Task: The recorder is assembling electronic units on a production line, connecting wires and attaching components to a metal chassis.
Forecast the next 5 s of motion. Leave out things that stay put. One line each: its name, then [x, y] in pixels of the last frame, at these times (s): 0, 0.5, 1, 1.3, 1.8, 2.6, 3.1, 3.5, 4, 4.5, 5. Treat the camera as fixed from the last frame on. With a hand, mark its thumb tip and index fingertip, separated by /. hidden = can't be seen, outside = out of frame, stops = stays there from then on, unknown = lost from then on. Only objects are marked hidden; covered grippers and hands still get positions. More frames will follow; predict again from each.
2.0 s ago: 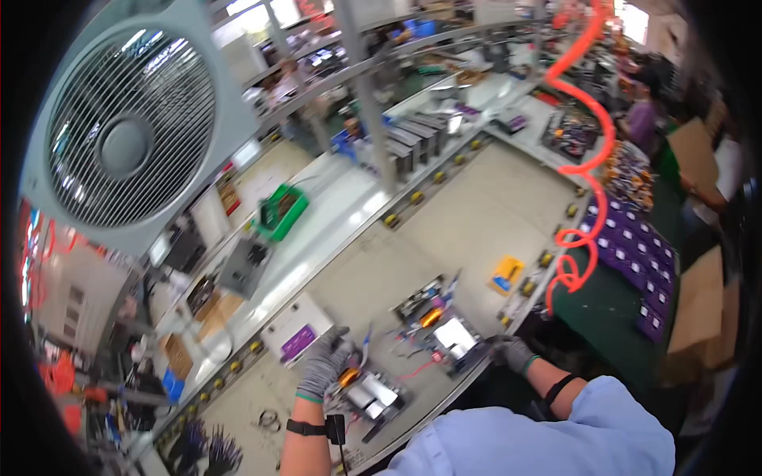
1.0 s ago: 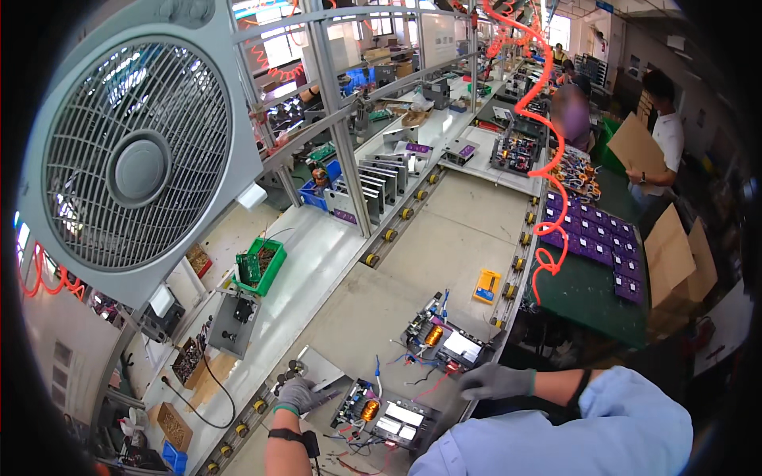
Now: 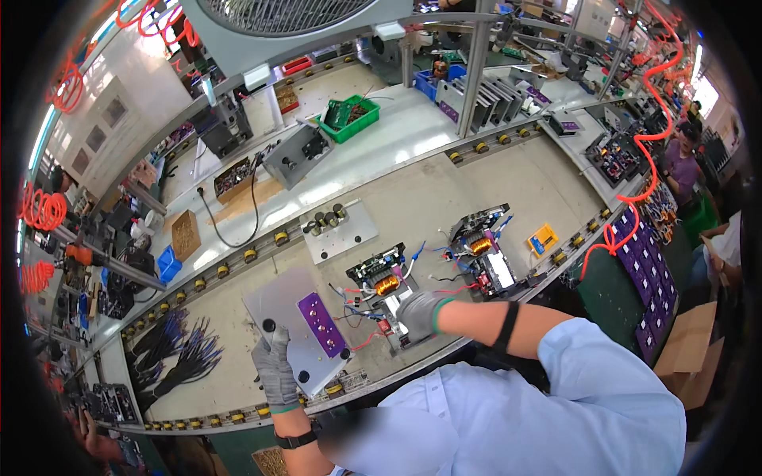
metal plate with purple circuit board: [298, 330] [301, 322] [361, 289] [368, 297] [375, 297] [374, 278] [386, 298] [391, 298] [391, 299] [394, 306] [395, 304]
electronic chassis with copper coil and wires: [391, 295] [389, 300] [401, 296] [405, 296] [408, 290] [407, 334] [416, 338] [416, 338] [416, 338] [431, 330] [432, 329]
left hand: [284, 328]/[286, 328] [272, 326]/[283, 318] [330, 286]/[343, 283] [340, 294]/[345, 294] [347, 296]/[347, 294] [357, 283]/[358, 284] [376, 318]/[372, 313] [376, 317]/[375, 309] [359, 259]/[357, 247] [388, 253]/[378, 255] [389, 262]/[379, 257]
right hand: [408, 328]/[406, 315] [405, 322]/[399, 314] [417, 313]/[411, 305] [420, 317]/[406, 312] [424, 297]/[412, 309] [419, 310]/[417, 310] [469, 327]/[478, 324] [463, 319]/[469, 309] [400, 252]/[399, 258] [389, 279]/[393, 273] [405, 282]/[411, 278]

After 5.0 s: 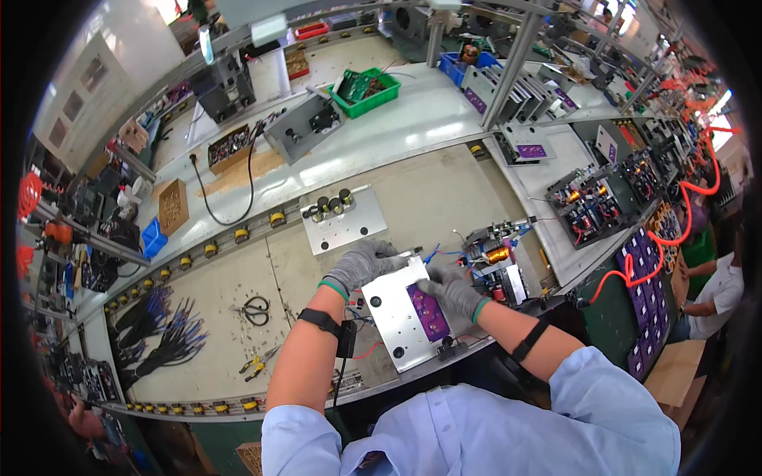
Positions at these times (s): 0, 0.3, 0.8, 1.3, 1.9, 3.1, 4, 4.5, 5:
metal plate with purple circuit board: [406, 312] [405, 313] [402, 311] [390, 313] [391, 313] [406, 304] [410, 306] [412, 312] [400, 308]
electronic chassis with copper coil and wires: [443, 343] [446, 341] [408, 259] [394, 259] [393, 257] [389, 264] stops
left hand: [404, 265]/[392, 256] [404, 267]/[390, 258] [387, 264]/[373, 257] [380, 262]/[371, 259] [381, 262]/[372, 257] [397, 347]/[396, 352] [370, 314]/[377, 313] [377, 341]/[385, 342] [375, 346]/[379, 339]
right hand: [418, 287]/[423, 280] [428, 311]/[433, 302] [421, 288]/[422, 287] [409, 268]/[405, 267] [411, 268]/[409, 269] [441, 352]/[427, 346] [374, 324]/[365, 310] [348, 305]/[354, 296] [355, 366]/[359, 349]

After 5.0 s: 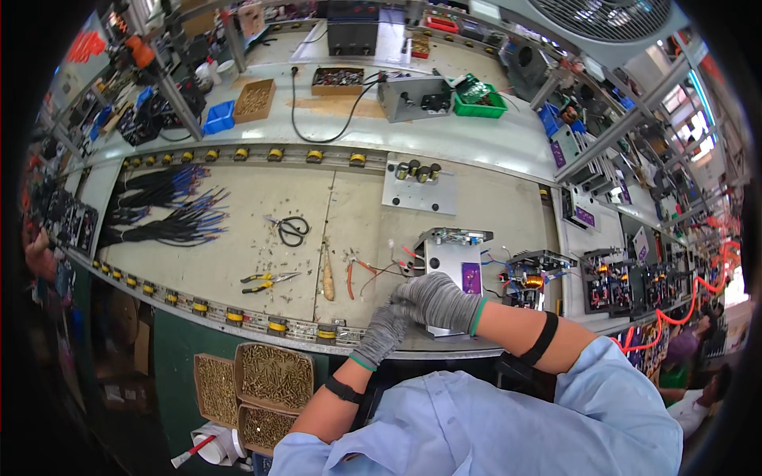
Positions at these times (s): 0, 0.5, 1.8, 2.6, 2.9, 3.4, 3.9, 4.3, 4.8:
metal plate with purple circuit board: [452, 281] [456, 280] [456, 282] [451, 281] [449, 281] [452, 280] [443, 271] [440, 271] [458, 282]
left hand: [408, 308]/[411, 304] [418, 300]/[420, 301] [424, 325]/[423, 318] [419, 323]/[419, 318] [424, 321]/[426, 319] [422, 321]/[426, 319] [404, 303]/[410, 297] [413, 301]/[401, 296] [434, 309]/[427, 295]
right hand: [395, 312]/[402, 300] [421, 288]/[418, 279] [428, 318]/[436, 323] [442, 331]/[446, 313] [441, 332]/[445, 313] [441, 331]/[443, 310] [420, 317]/[426, 307] [423, 314]/[429, 307] [453, 302]/[453, 298]

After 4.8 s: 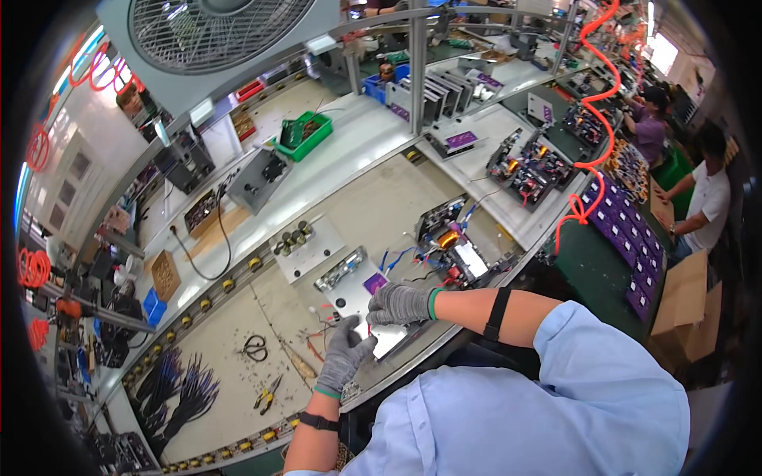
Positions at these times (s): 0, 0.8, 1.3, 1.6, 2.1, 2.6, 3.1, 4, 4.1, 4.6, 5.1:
left hand: [369, 338]/[359, 330] [331, 333]/[338, 341] [330, 325]/[337, 332] [323, 311]/[329, 317] [327, 307]/[327, 299] [333, 306]/[338, 302] [342, 308]/[350, 306] [344, 307]/[349, 308] [341, 306]/[347, 307] [325, 313]/[338, 310] [324, 313]/[333, 313]
right hand: [370, 325]/[376, 318] [373, 362]/[380, 347] [376, 361]/[385, 349] [385, 361]/[393, 346] [389, 347]/[377, 332] [329, 303]/[338, 294] [375, 320]/[373, 306] [373, 322]/[372, 308] [374, 323]/[372, 308] [356, 320]/[364, 308] [348, 290]/[357, 295]

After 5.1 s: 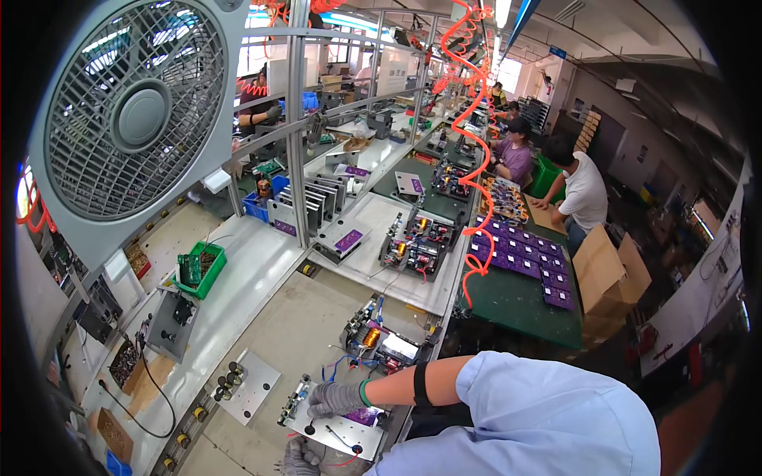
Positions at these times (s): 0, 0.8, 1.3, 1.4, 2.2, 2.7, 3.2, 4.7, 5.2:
left hand: [294, 441]/[302, 438] [307, 439]/[315, 439] [309, 442]/[313, 437] [308, 440]/[310, 435] [250, 452]/[254, 448] [314, 438]/[317, 433] [315, 436]/[314, 430] [371, 444]/[339, 432] [325, 430]/[324, 438]
right hand: [309, 414]/[318, 415] [343, 444]/[346, 437] [327, 434]/[328, 422] [323, 431]/[323, 421] [316, 427]/[322, 417] [347, 440]/[346, 435] [352, 440]/[345, 431] [340, 417]/[334, 418] [387, 436]/[367, 435]

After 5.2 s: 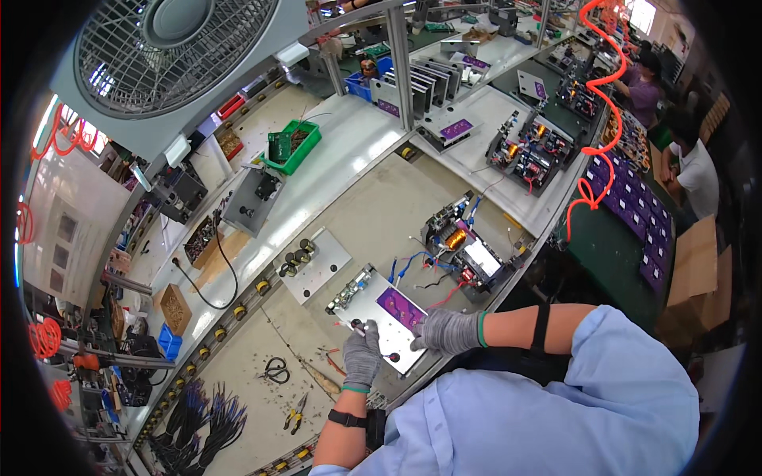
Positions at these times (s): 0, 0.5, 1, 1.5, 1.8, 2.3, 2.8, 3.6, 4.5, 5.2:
metal plate with purple circuit board: [385, 321] [382, 312] [382, 304] [388, 300] [399, 307] stops
metal plate with purple circuit board: [313, 265] [313, 265] [313, 265] [312, 242] [305, 228] [410, 223] [428, 252] [453, 243] [462, 230] [450, 237]
electronic chassis with copper coil and wires: [466, 246] [466, 246] [466, 246] [466, 246] [466, 246] [460, 248] [460, 253] [480, 231] [482, 239] [483, 263]
left hand: [375, 326]/[372, 333] [361, 347]/[356, 337] [326, 294]/[324, 285] [310, 265]/[305, 259] [308, 237]/[296, 240] [401, 244]/[382, 247] [428, 262]/[413, 278] [426, 246]/[423, 252] [454, 229]/[436, 240] [448, 252]/[435, 254]
right hand: [432, 352]/[413, 344] [409, 353]/[402, 354] [400, 372]/[411, 357] [402, 373]/[410, 353] [427, 336]/[414, 317] [486, 299]/[483, 287] [500, 256]/[502, 258] [506, 252]/[494, 256] [499, 249]/[477, 249] [500, 257]/[503, 254]

